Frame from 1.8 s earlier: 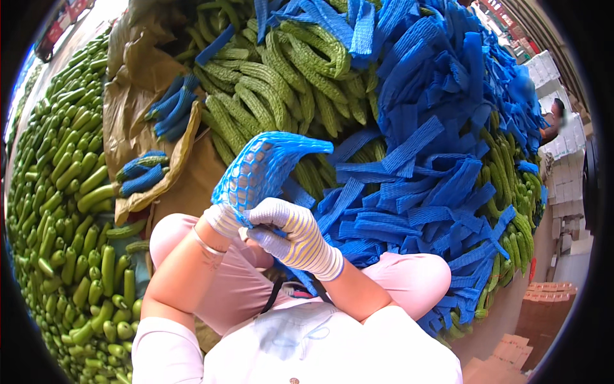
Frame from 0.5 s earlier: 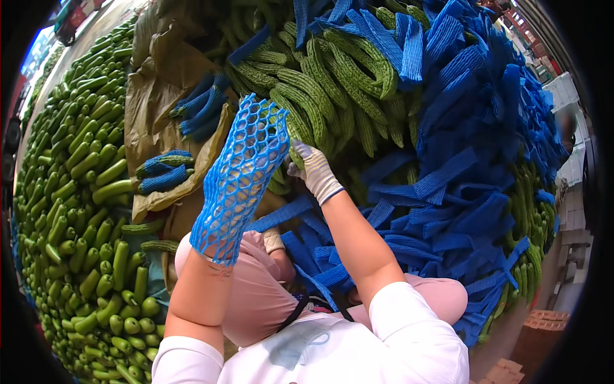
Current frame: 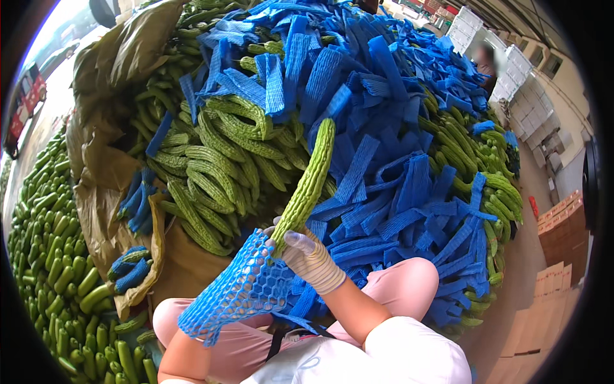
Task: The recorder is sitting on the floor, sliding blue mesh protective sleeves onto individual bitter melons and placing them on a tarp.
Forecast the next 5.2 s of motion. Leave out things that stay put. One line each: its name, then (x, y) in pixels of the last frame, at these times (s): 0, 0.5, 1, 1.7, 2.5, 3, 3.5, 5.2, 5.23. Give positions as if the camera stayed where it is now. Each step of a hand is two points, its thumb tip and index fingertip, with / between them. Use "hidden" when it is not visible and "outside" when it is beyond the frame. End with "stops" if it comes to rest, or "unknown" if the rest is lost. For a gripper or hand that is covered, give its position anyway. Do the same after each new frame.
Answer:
blue foam mesh sleeve: hidden (240, 281) (281, 248) (309, 253) (223, 276) (149, 266) (146, 285) stops
long green bitter melon: (307, 187) (293, 244) (282, 250) (310, 252) (205, 272) (126, 274) (147, 281) (143, 285) (143, 285)
blue foam mesh sleeve: hidden hidden hidden hidden hidden (353, 136) (327, 236) (260, 248) (262, 248)
right hand: (288, 237)/(275, 221) (280, 266)/(270, 263) (303, 214)/(303, 216) (320, 239)/(304, 247) (294, 182)/(273, 169) (373, 128)/(357, 127) (321, 230)/(321, 228) (288, 249)/(285, 244) (286, 249)/(284, 244)

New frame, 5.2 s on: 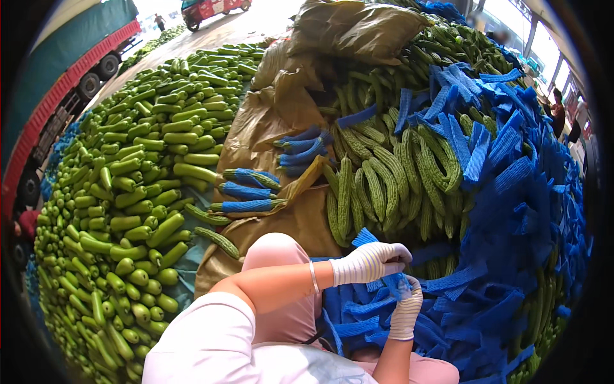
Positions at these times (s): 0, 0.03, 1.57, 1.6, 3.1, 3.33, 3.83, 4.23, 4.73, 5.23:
blue foam mesh sleeve: (384, 264) (384, 265) (387, 244) (387, 246) (356, 236) (356, 239) (358, 261) (352, 255) (362, 255) (373, 268)
curved green bitter melon: (391, 168) (391, 168) (391, 168) (391, 168) (397, 156) (435, 178) (431, 264) (414, 276) (412, 268) (411, 277)
left hand: (401, 271)/(408, 261) (397, 273)/(404, 262) (380, 262)/(394, 248) (379, 261)/(394, 246) (376, 214)/(394, 199) (393, 240)/(404, 221) (393, 289)/(412, 275) (395, 278)/(409, 266) (389, 267)/(400, 249) (393, 273)/(410, 268)
right hand: (397, 281)/(396, 276) (395, 280)/(395, 276) (365, 276)/(368, 270) (362, 277)/(366, 269) (412, 168)/(414, 172) (457, 231)/(447, 214) (420, 273)/(412, 266) (407, 284)/(419, 285) (402, 284)/(419, 274) (398, 292)/(413, 266)

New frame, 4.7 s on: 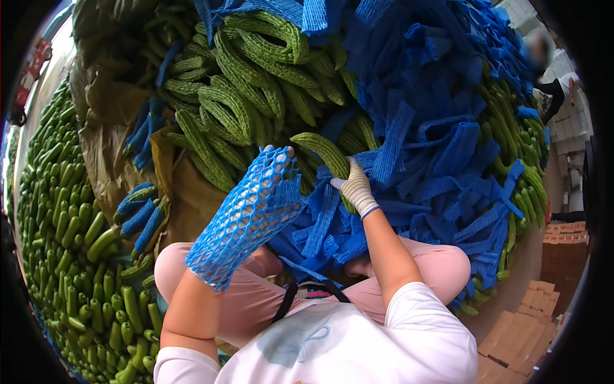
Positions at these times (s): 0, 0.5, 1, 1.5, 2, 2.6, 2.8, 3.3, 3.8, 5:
blue foam mesh sleeve: (248, 216) (263, 237) (269, 233) (264, 243) (283, 239) (316, 204) (316, 198) (314, 182) (346, 209) (307, 215)
curved green bitter melon: (331, 158) (325, 196) (323, 175) (319, 192) (308, 213) (318, 205) (318, 199) (315, 183) (344, 212) (307, 211)
left hand: (289, 204)/(286, 174) (295, 216)/(310, 197) (319, 219)/(324, 191) (296, 230)/(297, 203) (308, 228)/(313, 205) (297, 230)/(301, 207) (290, 225)/(291, 198) (271, 214)/(277, 188) (315, 255)/(319, 251) (276, 204)/(282, 186)
right hand: (333, 182)/(344, 159) (328, 208)/(322, 173) (279, 202)/(307, 173) (297, 211)/(292, 206) (297, 192)/(299, 190) (333, 185)/(334, 190) (347, 184)/(337, 184) (345, 184)/(337, 178) (354, 198)/(343, 187) (298, 249)/(316, 194)

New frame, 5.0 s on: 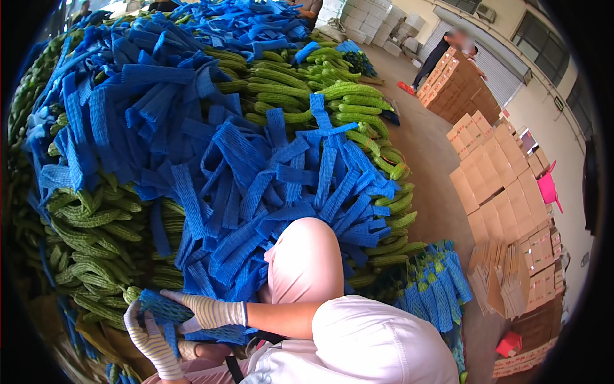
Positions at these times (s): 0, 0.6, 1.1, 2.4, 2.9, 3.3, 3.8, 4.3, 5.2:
blue foam mesh sleeve: (165, 307) (160, 310) hidden outside outside outside outside outside (100, 346)
curved green bitter melon: (161, 305) (158, 309) hidden outside outside outside outside outside (100, 346)
left hand: (145, 316)/(137, 302) (144, 317)/(160, 298) (98, 342)/(102, 323) outside (71, 337)/(63, 309) (71, 318)/(71, 298) outside outside (126, 360)/(112, 358)
right hand: (183, 332)/(161, 289) (163, 322)/(148, 284) (182, 291)/(175, 278) (221, 302)/(213, 292) (223, 312)/(210, 302) (208, 299)/(190, 287) (203, 288)/(197, 283) (199, 289)/(196, 282) (185, 305)/(179, 282)

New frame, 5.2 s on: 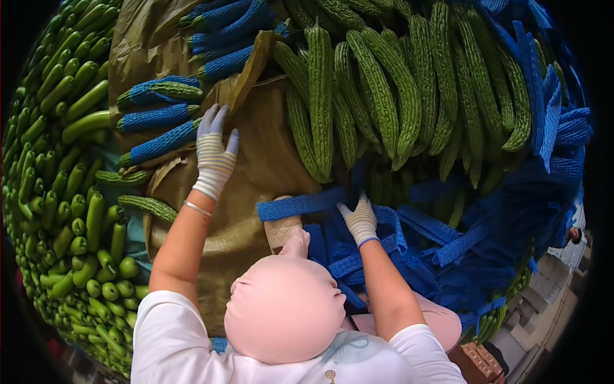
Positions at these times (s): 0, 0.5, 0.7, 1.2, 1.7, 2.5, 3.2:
blue foam mesh sleeve: (301, 204) (301, 204) (309, 181) (474, 306) (481, 307) (477, 306) (451, 309)
left hand: (233, 131)/(226, 106) (304, 208)/(289, 183) (304, 162)/(292, 157) (467, 289)/(478, 277) (479, 281)/(482, 265) (470, 298)/(468, 292) (437, 350)/(441, 341)
right hand: (340, 206)/(363, 190) (337, 223)/(343, 206) (337, 241)/(341, 224) (440, 305)/(473, 278) (468, 302)/(492, 293) (469, 302)/(474, 270) (413, 271)/(411, 268)

